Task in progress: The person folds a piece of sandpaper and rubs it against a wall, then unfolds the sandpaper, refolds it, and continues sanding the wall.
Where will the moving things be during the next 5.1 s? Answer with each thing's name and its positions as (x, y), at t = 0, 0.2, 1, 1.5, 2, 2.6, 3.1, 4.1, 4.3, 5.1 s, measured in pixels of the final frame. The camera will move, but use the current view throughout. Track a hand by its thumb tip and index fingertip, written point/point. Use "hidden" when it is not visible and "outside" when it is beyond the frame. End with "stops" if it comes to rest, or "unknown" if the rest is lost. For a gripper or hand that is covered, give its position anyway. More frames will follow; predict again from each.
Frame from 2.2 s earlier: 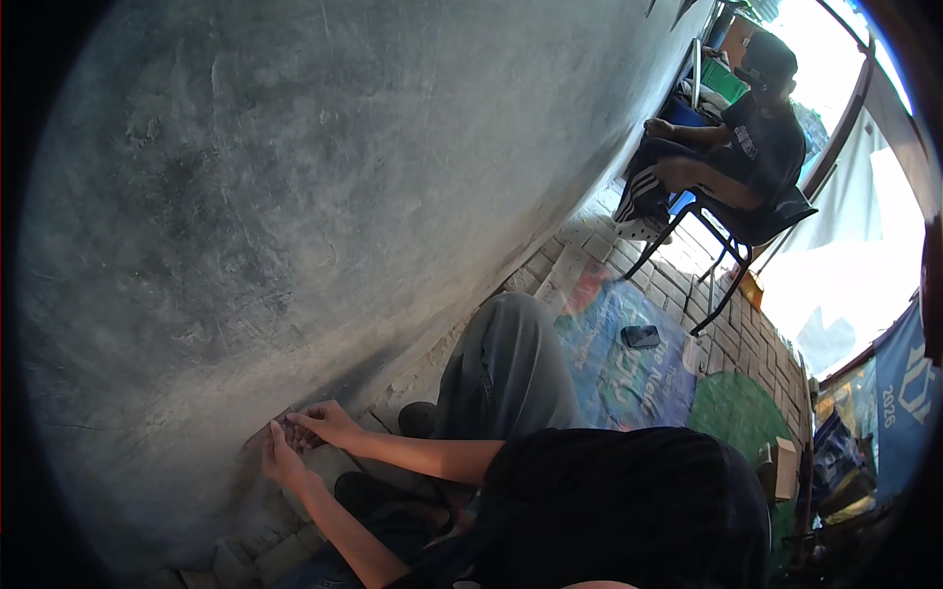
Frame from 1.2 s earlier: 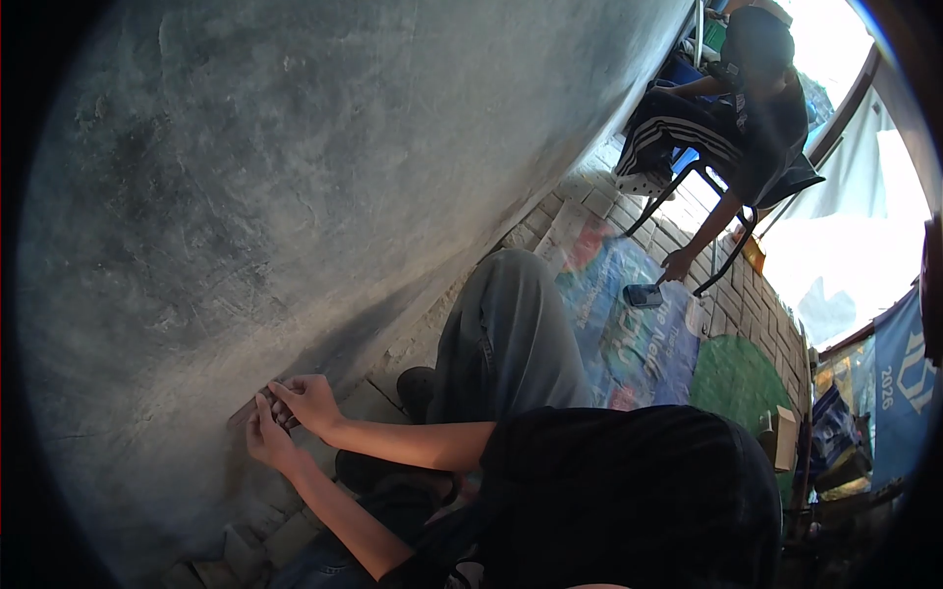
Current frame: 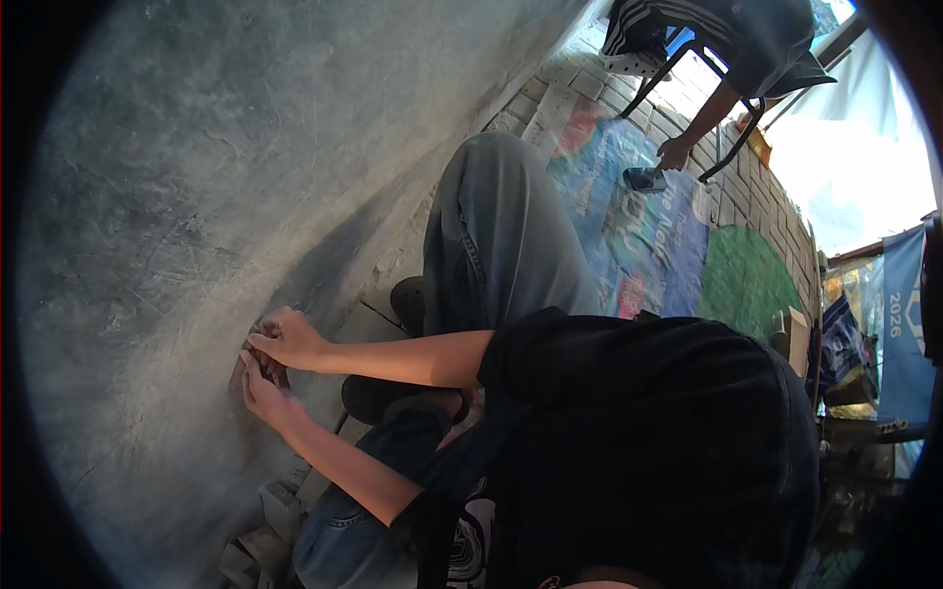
reddish-brown sandpaper: (248, 349) (250, 351) (264, 350) (250, 349) (268, 346) (247, 350) (250, 348) (246, 347) (242, 345) (246, 339)

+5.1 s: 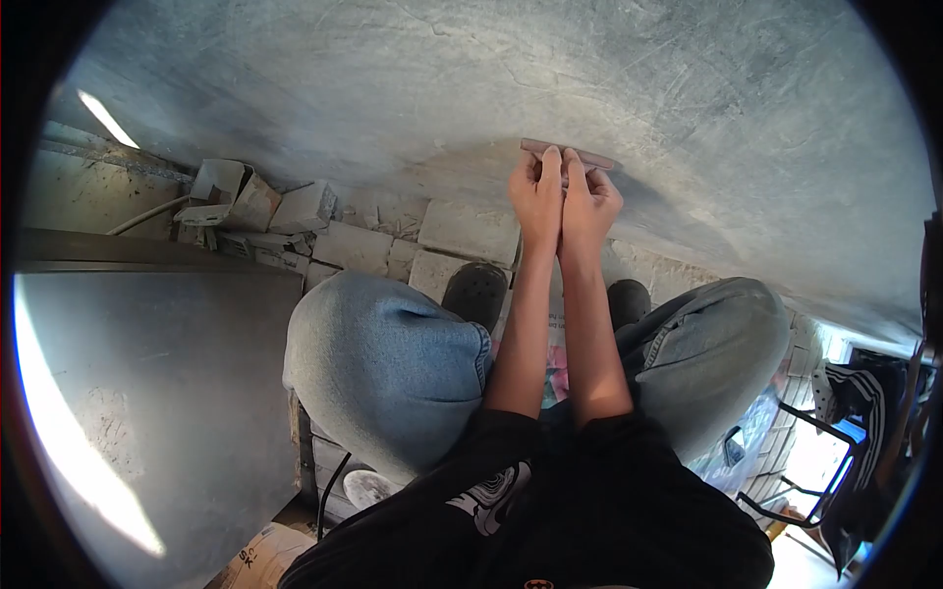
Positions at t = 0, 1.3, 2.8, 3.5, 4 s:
reddish-brown sandpaper: (567, 153) (546, 164) (550, 167) (556, 141) (545, 153)
left hand: (549, 150)/(559, 160) (533, 158)/(540, 173) (534, 162)/(542, 176) (536, 140)/(546, 153) (529, 148)/(540, 163)
right hand: (573, 159)/(561, 168) (552, 165)/(543, 178) (556, 166)/(554, 196) (560, 144)/(558, 178) (552, 153)/(554, 186)

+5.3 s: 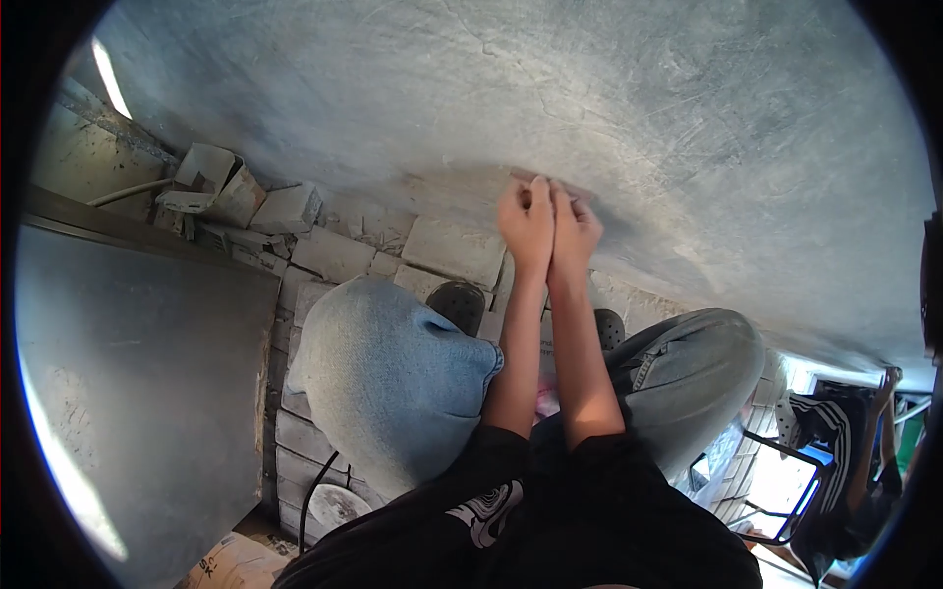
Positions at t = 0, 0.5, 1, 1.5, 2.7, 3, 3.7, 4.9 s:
reddish-brown sandpaper: (553, 184) (556, 183) (550, 192) (568, 175) (562, 182) (556, 180) (580, 192) (554, 181)
left hand: (536, 179)/(542, 191) (541, 177)/(546, 188) (537, 181)/(546, 193) (548, 169)/(559, 182) (548, 174)/(555, 188) (538, 177)/(547, 187) (503, 204)/(517, 212) (474, 203)/(488, 202)
right hand: (559, 185)/(549, 206) (564, 186)/(557, 210) (559, 191)/(552, 209) (569, 179)/(557, 192) (566, 181)/(554, 194) (561, 182)/(552, 191) (576, 192)/(578, 204) (551, 184)/(548, 192)

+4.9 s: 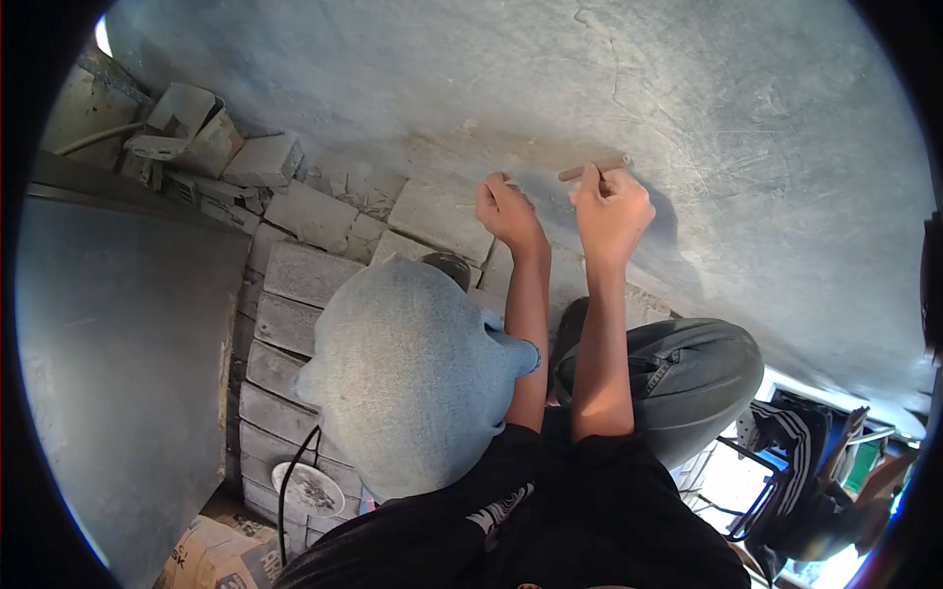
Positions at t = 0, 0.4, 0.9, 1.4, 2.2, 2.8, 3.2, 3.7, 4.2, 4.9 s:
reddish-brown sandpaper: (594, 168) (601, 163) (580, 152) (873, 187) (745, 186) (643, 174) (619, 187) (589, 191) (590, 192) (580, 185)
left hand: (495, 175)/(509, 177) (493, 170)/(507, 171) (505, 165)/(522, 167) outside/(667, 62) (749, 201)/(738, 179) (637, 190)/(629, 173) (616, 209)/(611, 188) (612, 192)/(562, 193) (579, 198)/(551, 168) (568, 179)/(539, 150)
right hand: (591, 170)/(584, 178) (596, 165)/(591, 175) (574, 157)/(579, 164) (887, 185)/(876, 200) (752, 200)/(726, 199) (627, 202)/(641, 192) (616, 186)/(595, 191) (588, 185)/(580, 187) (599, 189)/(590, 185) (611, 197)/(579, 184)

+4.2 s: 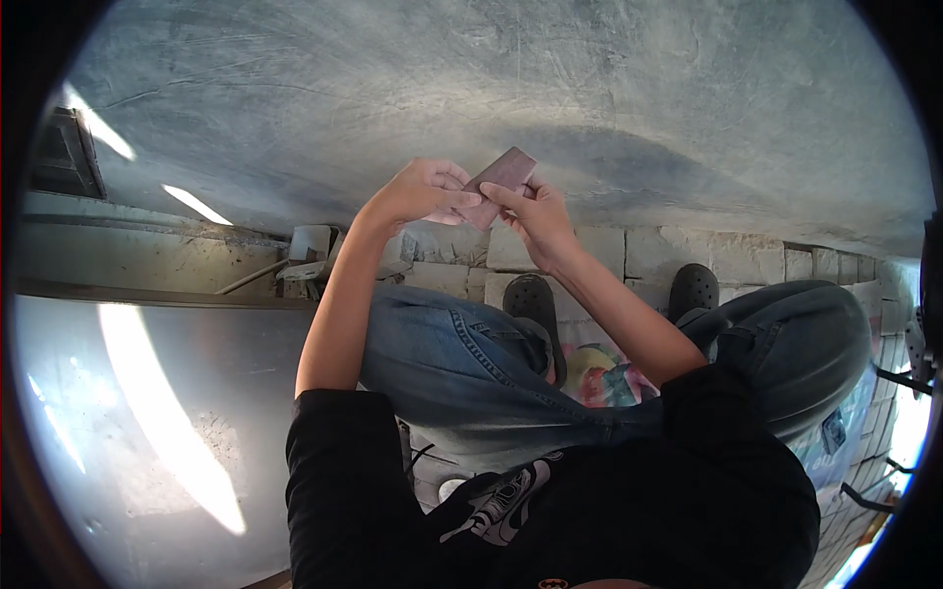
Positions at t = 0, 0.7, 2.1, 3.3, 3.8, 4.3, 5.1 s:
reddish-brown sandpaper: (497, 187) (472, 191) (506, 153) (599, 164) (586, 162) (569, 162) (600, 167)
left hand: (479, 199)/(471, 188) (451, 196)/(446, 186) (474, 231)/(469, 210) (489, 313)/(481, 288) (485, 317)/(477, 297) (485, 321)/(476, 302) (500, 323)/(493, 300)
right hand: (488, 184)/(498, 182) (483, 186)/(476, 189) (543, 178)/(493, 167) (635, 197)/(588, 166) (627, 194)/(573, 163) (609, 194)/(555, 165) (634, 178)/(594, 170)

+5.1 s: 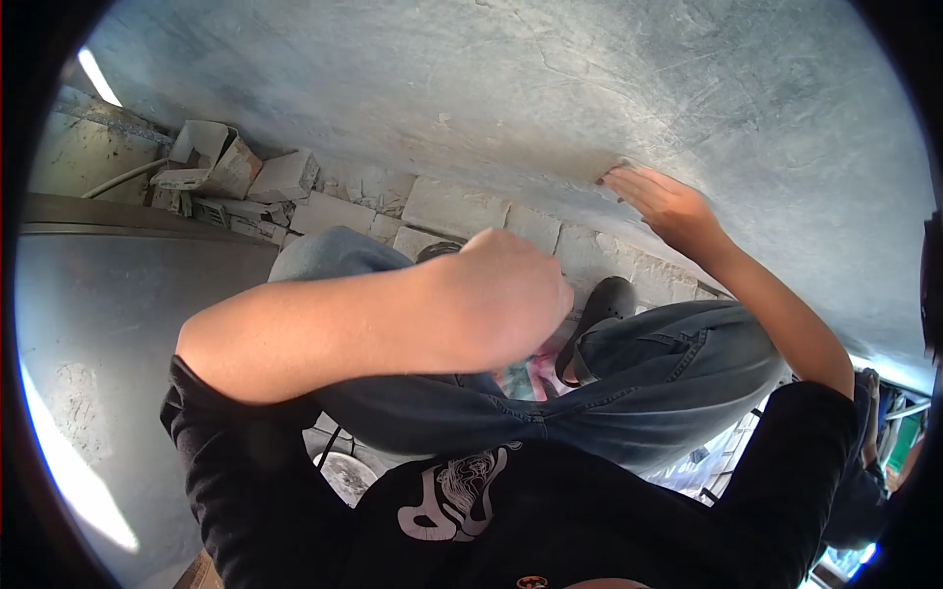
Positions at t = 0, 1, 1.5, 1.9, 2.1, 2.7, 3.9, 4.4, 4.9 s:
reddish-brown sandpaper: (622, 177) (719, 199) (717, 188) (711, 199) (715, 224) (874, 178) (769, 178) (800, 164) (798, 183)
left hand: (527, 340)/(519, 308) (715, 128)/(702, 149) (705, 164)/(696, 140) (705, 171)/(689, 125) (712, 184)/(689, 141) (586, 320)/(575, 284) (573, 310)/(566, 270) (579, 313)/(568, 270) (553, 307)/(543, 263)
right hand: (648, 202)/(617, 178) (757, 184)/(722, 160) (760, 194)/(728, 165) (750, 200)/(721, 185) (758, 225)/(726, 210) (864, 189)/(876, 176) (759, 192)/(754, 172) (786, 182)/(789, 149) (771, 209)/(784, 168)

